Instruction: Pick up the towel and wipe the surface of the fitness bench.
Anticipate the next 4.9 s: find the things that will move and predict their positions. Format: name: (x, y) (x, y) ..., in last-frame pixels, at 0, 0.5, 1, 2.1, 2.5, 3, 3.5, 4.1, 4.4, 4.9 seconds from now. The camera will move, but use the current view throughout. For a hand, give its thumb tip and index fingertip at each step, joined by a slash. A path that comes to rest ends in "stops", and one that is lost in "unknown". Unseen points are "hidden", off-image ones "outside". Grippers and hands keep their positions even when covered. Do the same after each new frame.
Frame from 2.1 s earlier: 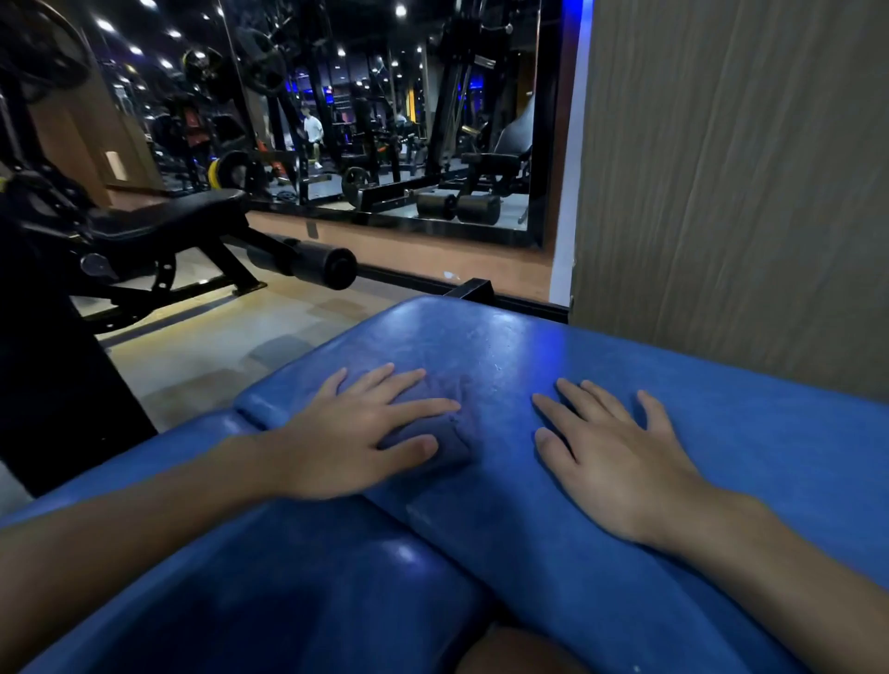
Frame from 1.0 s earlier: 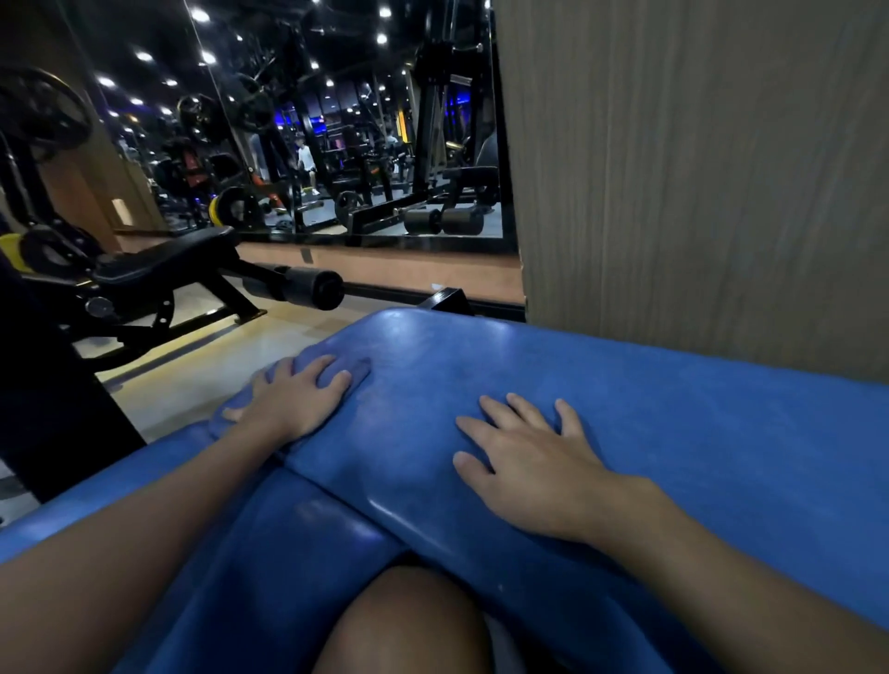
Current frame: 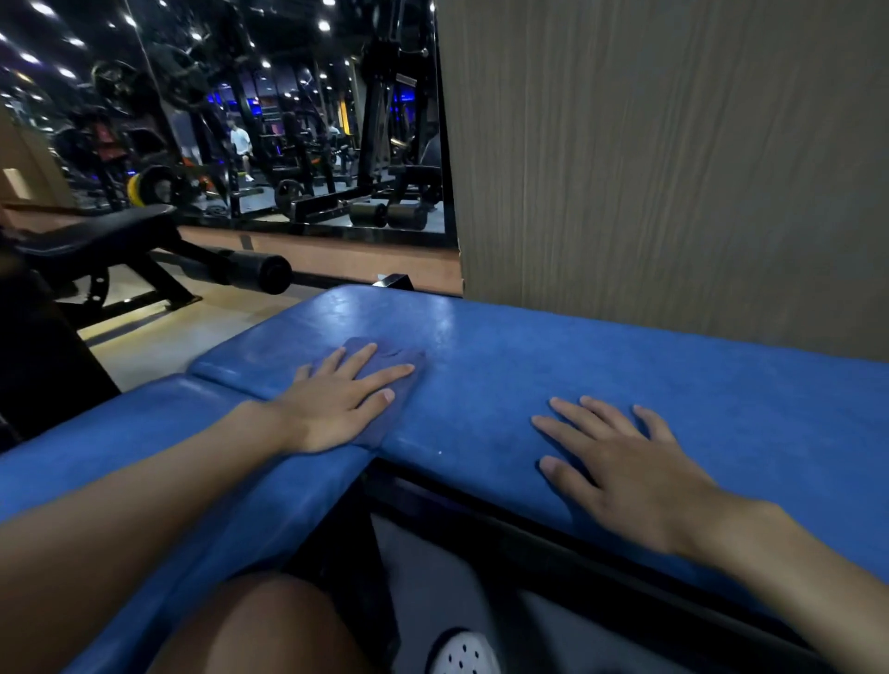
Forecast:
purple-blue towel: (369, 386) (427, 432) (471, 452) (591, 487) (704, 530) (689, 505) (817, 557) outside outside outside
left hand: (389, 386)/(410, 358) (447, 455)/(469, 384) (487, 502)/(517, 407) (596, 545)/(644, 451) (681, 583)/(739, 460) (580, 512)/(587, 419) (664, 530)/(661, 442) (820, 558)/(799, 499) outside outside
right hand: (542, 460)/(530, 407) (546, 456)/(539, 409) (579, 465)/(554, 410) (757, 569)/(737, 452) (801, 577)/(815, 479) (627, 549)/(643, 486) (698, 563)/(734, 504) (871, 610)/outside outside outside

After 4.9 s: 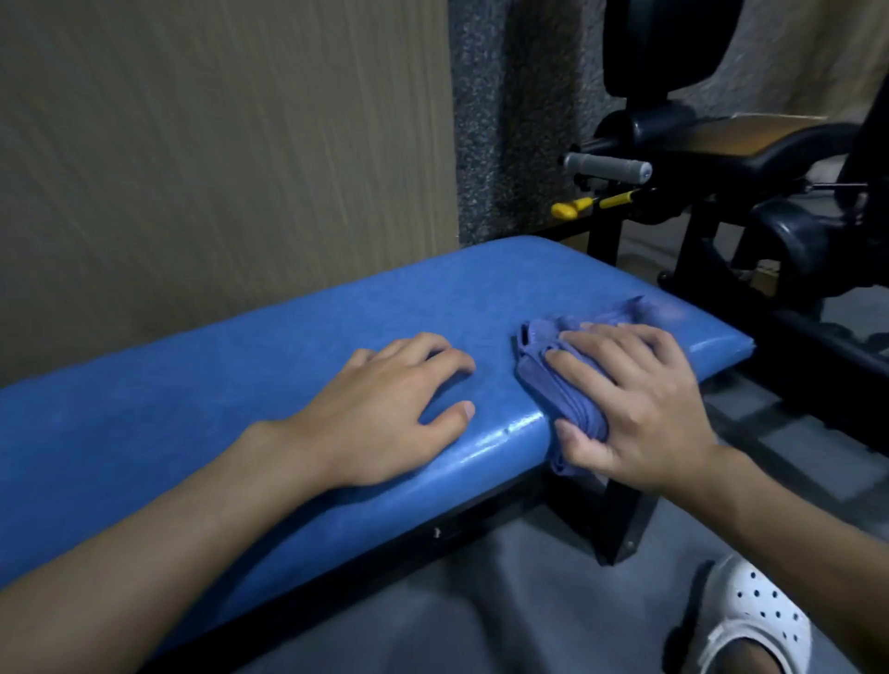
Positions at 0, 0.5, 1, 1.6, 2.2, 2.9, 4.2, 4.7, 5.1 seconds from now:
purple-blue towel: (581, 382) (667, 329) (635, 295) (532, 250) (448, 264) (411, 270) (306, 317) (283, 328) (187, 359)
left hand: (473, 405)/(474, 370) (509, 384)/(497, 352) (523, 290)/(511, 283) (495, 264)/(484, 267) (394, 268)/(388, 264) (386, 229)/(391, 234) (343, 279)/(347, 279) (326, 281)/(329, 290) (227, 313)/(243, 309)
right hand: (552, 407)/(555, 353) (628, 308)/(642, 272) (603, 296)/(609, 255) (511, 238)/(518, 226) (422, 260)/(422, 259) (424, 266)/(411, 228) (388, 295)/(400, 251) (343, 312)/(365, 272) (243, 356)/(277, 302)

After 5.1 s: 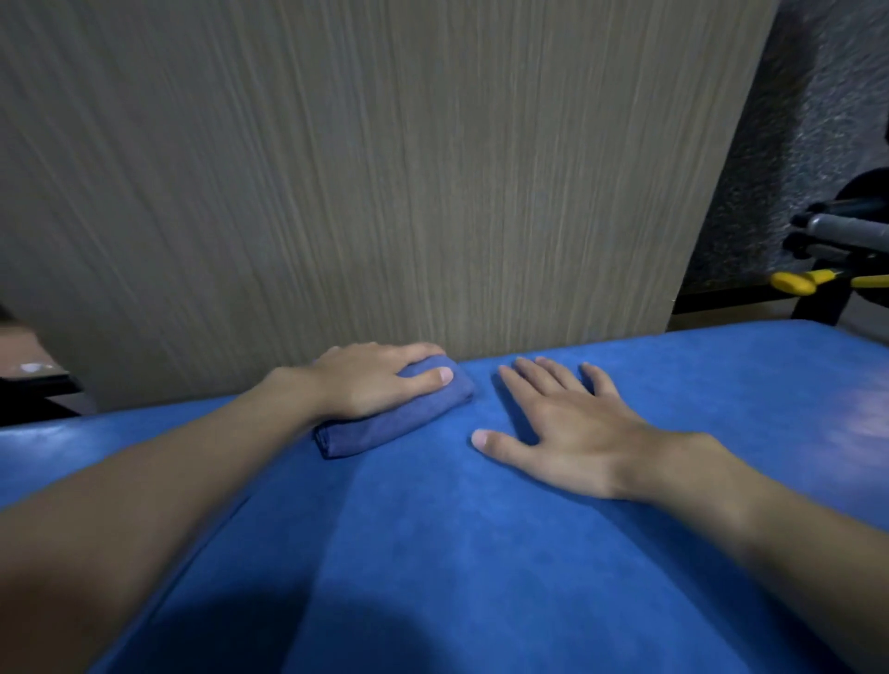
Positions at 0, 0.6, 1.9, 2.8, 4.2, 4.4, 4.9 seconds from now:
purple-blue towel: (393, 411) (372, 412) (15, 454) outside outside outside outside
left hand: (452, 368)/(455, 360) (429, 366)/(433, 365) (88, 407)/(121, 408) outside outside outside outside
right hand: (478, 434)/(500, 361) (475, 435)/(501, 365) (96, 501)/(156, 419) outside outside outside outside

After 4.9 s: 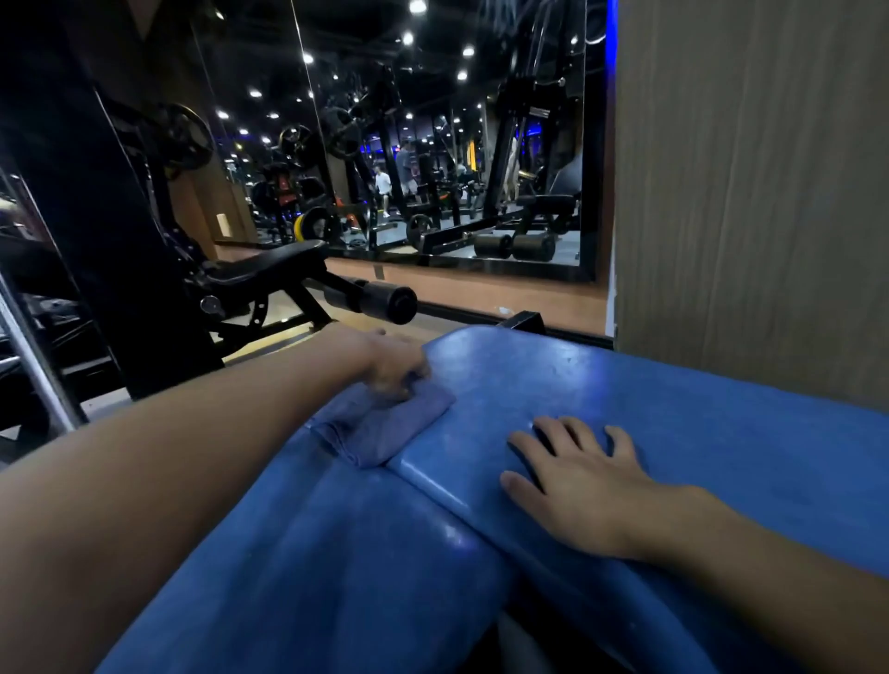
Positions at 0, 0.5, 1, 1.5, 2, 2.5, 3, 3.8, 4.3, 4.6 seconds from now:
purple-blue towel: (382, 414) (399, 393) (314, 561) (339, 526) (300, 600) outside (300, 483) (267, 475) outside (233, 521)
left hand: (404, 397)/(408, 397) (407, 350)/(385, 344) (156, 592)/(218, 543) outside/(203, 602) outside/(183, 594) outside/(121, 639) outside/(126, 624) outside/(88, 621) outside/(54, 638) outside/(45, 631)
right hand: (503, 469)/(509, 438) (402, 395)/(433, 334) (340, 606)/(353, 574) (278, 551)/(297, 480) (257, 636)/(270, 532) outside/(177, 656) (258, 496)/(274, 453) (229, 479)/(243, 465) outside (182, 538)/(198, 493)

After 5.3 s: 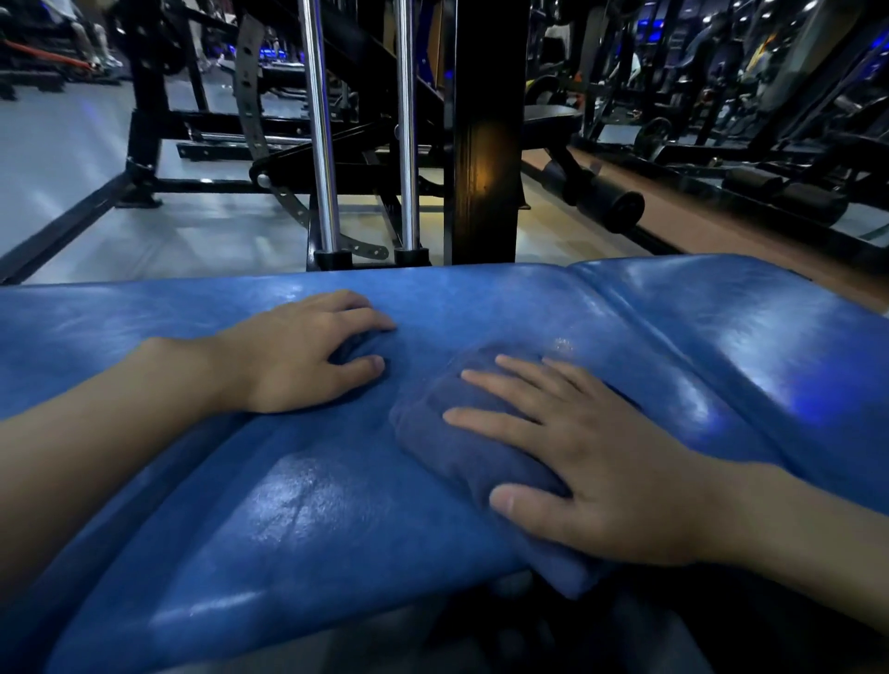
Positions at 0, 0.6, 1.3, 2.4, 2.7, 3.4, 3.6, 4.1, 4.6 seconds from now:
purple-blue towel: (500, 452) (505, 282) (468, 343) (459, 501) (462, 465) (380, 386) (440, 473) (275, 299) (366, 491)
left hand: (387, 360)/(400, 326) (388, 380)/(395, 331) (344, 358)/(356, 321) (489, 470)/(492, 391) (492, 515)/(512, 394) (418, 410)/(436, 339) (444, 524)/(489, 411) (310, 288)/(301, 260) (369, 551)/(439, 430)
right hand: (499, 492)/(447, 403) (487, 270)/(485, 275) (444, 340)/(426, 306) (546, 349)/(513, 329) (541, 366)/(505, 339) (521, 364)/(493, 338) (529, 363)/(493, 341) (483, 386)/(456, 343) (478, 351)/(458, 344)

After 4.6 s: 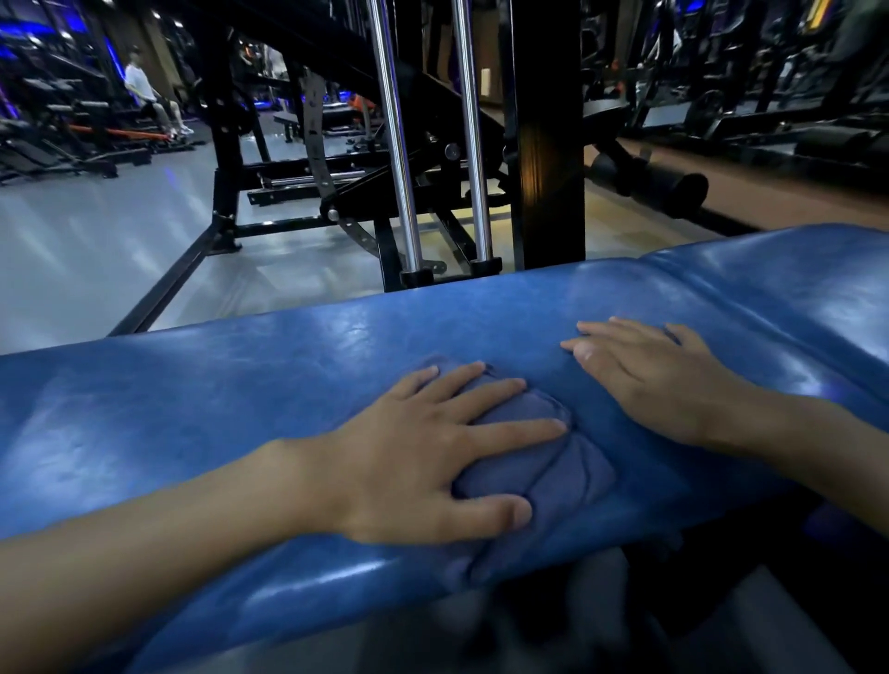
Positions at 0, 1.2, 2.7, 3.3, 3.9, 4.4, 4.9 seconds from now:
purple-blue towel: (507, 466) (443, 484) (258, 345) (370, 493) (237, 363) (306, 490) (198, 362)
left hand: (521, 513)/(562, 412) (461, 519)/(498, 422) (289, 340)/(306, 303) (367, 530)/(428, 435) (264, 361)/(292, 320) (297, 515)/(367, 425) (223, 358)/(248, 319)
right hand: (582, 342)/(553, 340) (540, 371)/(525, 337) (447, 412)/(450, 369) (459, 375)/(450, 380) (414, 399)/(416, 357) (410, 362)/(414, 351) (384, 395)/(390, 358)

